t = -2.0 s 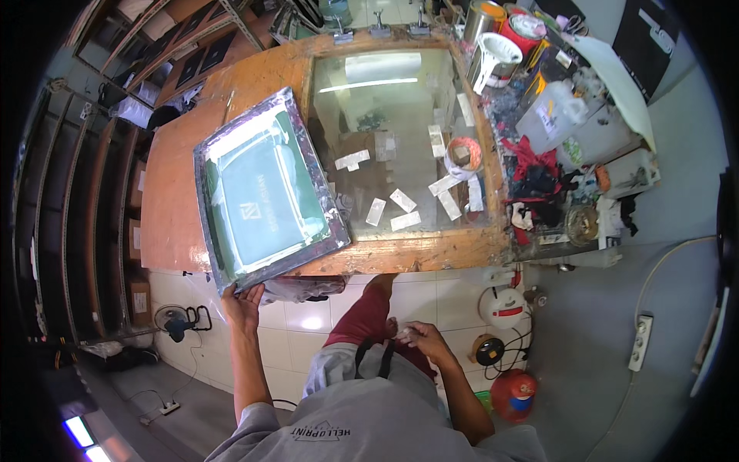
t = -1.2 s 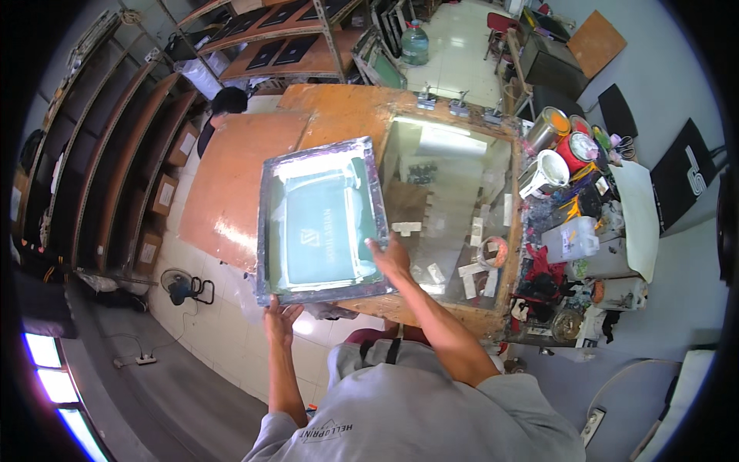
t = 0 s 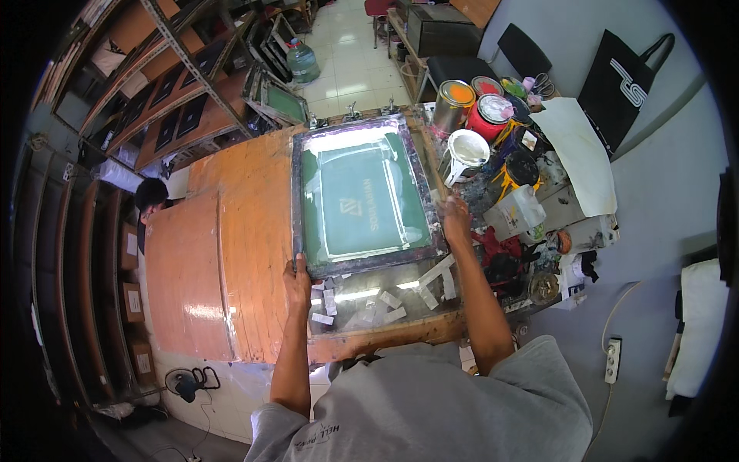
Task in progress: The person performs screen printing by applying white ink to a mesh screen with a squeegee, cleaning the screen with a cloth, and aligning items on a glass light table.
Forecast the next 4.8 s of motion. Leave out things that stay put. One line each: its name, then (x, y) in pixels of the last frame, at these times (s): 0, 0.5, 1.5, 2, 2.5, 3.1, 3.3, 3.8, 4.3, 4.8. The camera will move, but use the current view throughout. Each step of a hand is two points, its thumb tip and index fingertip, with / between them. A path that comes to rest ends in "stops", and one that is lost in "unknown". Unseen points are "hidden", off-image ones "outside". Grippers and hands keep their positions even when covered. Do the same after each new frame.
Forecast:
orange tape roll: (454, 206) (477, 217) (482, 228) stops
left hand: (298, 254)/(306, 261) (302, 258)/(308, 260) (313, 261)/(302, 260) (309, 252)/(299, 252) (324, 134)/(310, 135) (318, 125)/(308, 124) (325, 127)/(317, 129) (325, 141)/(309, 132) (318, 146)/(313, 135) (327, 137)/(309, 135)
right hand: (439, 206)/(443, 202) (463, 231)/(470, 227) (417, 227)/(433, 215) (412, 201)/(426, 184) (403, 120)/(400, 111) (395, 119)/(401, 112) (394, 121)/(403, 115) (364, 124)/(368, 116) (359, 122)/(359, 115) (353, 126)/(359, 119)

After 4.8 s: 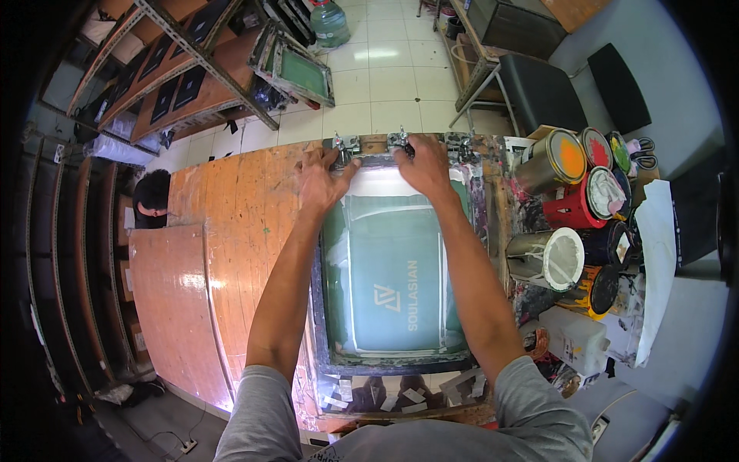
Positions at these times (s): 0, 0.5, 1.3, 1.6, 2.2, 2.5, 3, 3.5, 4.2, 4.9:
right hand: (399, 153)/(408, 141) (479, 174)/(488, 161) (463, 167)/(474, 153) (466, 168)/(477, 161) (468, 160)/(484, 156) (485, 153)/(489, 142) (424, 138)/(422, 121) (445, 120)/(441, 122) (349, 116)/(355, 118) (373, 101)/(372, 114)

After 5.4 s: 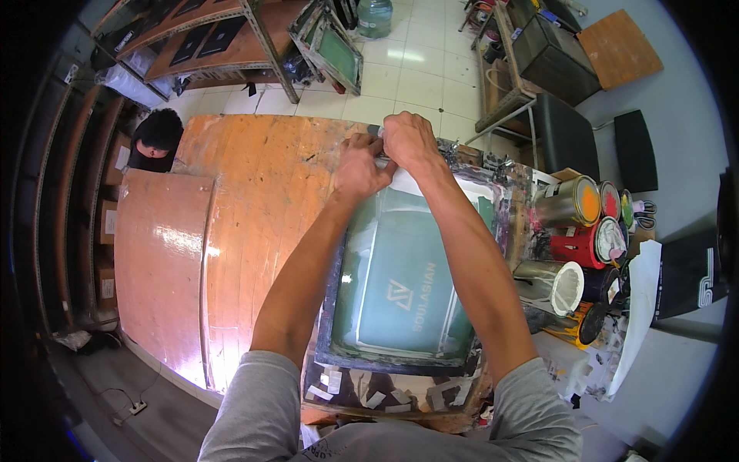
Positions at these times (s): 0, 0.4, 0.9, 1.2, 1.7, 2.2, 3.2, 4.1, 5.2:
left hand: (395, 163)/(385, 145) (397, 161)/(385, 139) (394, 152)/(363, 117) (367, 206)/(325, 177) (362, 338)/(337, 312) (372, 338)/(348, 311) (384, 343)/(357, 314) (391, 343)/(369, 313) (377, 337)/(352, 310)
right hand: (385, 138)/(393, 133) (390, 130)/(400, 130) (455, 141)/(461, 152) (455, 125)/(460, 131) (454, 130)/(455, 127) (453, 152)/(450, 149) (411, 145)/(398, 138) (399, 130)/(406, 126) (506, 146)/(509, 148)

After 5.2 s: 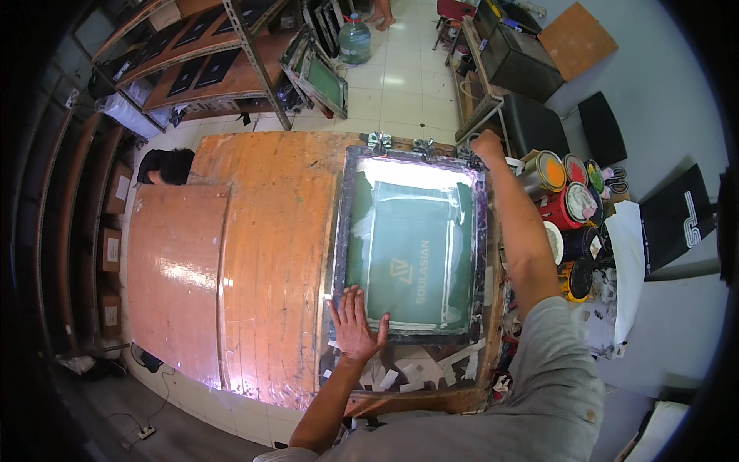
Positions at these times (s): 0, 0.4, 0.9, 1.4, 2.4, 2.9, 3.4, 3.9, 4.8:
left hand: (384, 316)/(359, 291) (382, 318)/(356, 293) (381, 317)/(355, 292) (383, 316)/(356, 292) (388, 318)/(359, 293) (395, 316)/(367, 291) (390, 322)/(361, 296) (391, 319)/(361, 293) (401, 316)/(377, 289)
right hand: (475, 141)/(479, 143) (467, 150)/(475, 152) (469, 146)/(474, 143) (475, 144)/(476, 145) (470, 147)/(474, 149) (470, 141)/(472, 133) (438, 150)/(432, 145) (425, 139)/(432, 141) (390, 131)/(394, 127)

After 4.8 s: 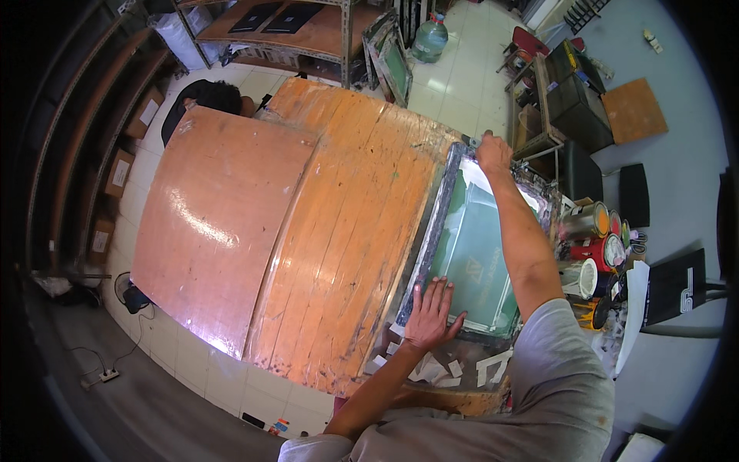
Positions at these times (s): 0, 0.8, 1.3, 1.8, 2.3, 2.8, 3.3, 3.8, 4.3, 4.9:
metal hinge clamp: hidden hidden hidden hidden (534, 174) (540, 184) (540, 186) (537, 184) (555, 192) (555, 192)
left hand: (463, 313)/(448, 283) (462, 311)/(446, 281) (456, 310)/(440, 282) (466, 315)/(451, 284) (452, 311)/(437, 280) (445, 314)/(433, 284) (440, 314)/(427, 284) (441, 307)/(427, 278) (442, 301)/(427, 273) (388, 318)/(378, 310)
right hand: (487, 142)/(489, 139) (492, 138)/(497, 139) (519, 160)/(517, 162) (522, 161)/(523, 163) (533, 164)/(536, 164) (551, 192)/(547, 182) (545, 190)/(547, 184) (540, 184)/(542, 181) (538, 204)/(556, 193) (559, 278)/(589, 279)

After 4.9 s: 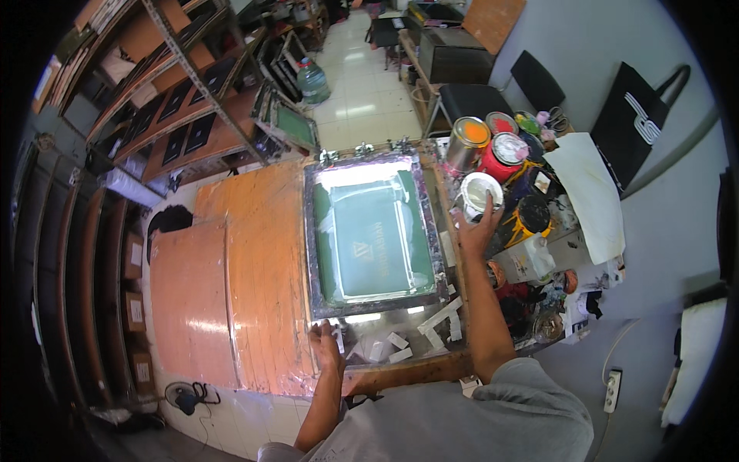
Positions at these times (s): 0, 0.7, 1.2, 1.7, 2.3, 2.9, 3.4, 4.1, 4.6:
white ink can: (478, 198) (465, 184) (412, 151) (410, 152) (408, 146) (410, 143) (410, 140) (406, 164) (473, 178)
left hand: (324, 321)/(319, 319) (332, 311)/(333, 315) (331, 321)/(335, 321) (334, 322)/(337, 323) (334, 322)/(337, 324) (334, 321)/(337, 323) (334, 321)/(337, 323) (333, 320)/(336, 321) (317, 320)/(324, 319)
right hand: (456, 212)/(494, 193) (452, 195)/(482, 167) (404, 172)/(399, 135) (402, 174)/(385, 140) (402, 169)/(379, 137) (403, 164)/(378, 135) (402, 163)/(377, 132) (396, 157)/(419, 129) (454, 182)/(486, 167)

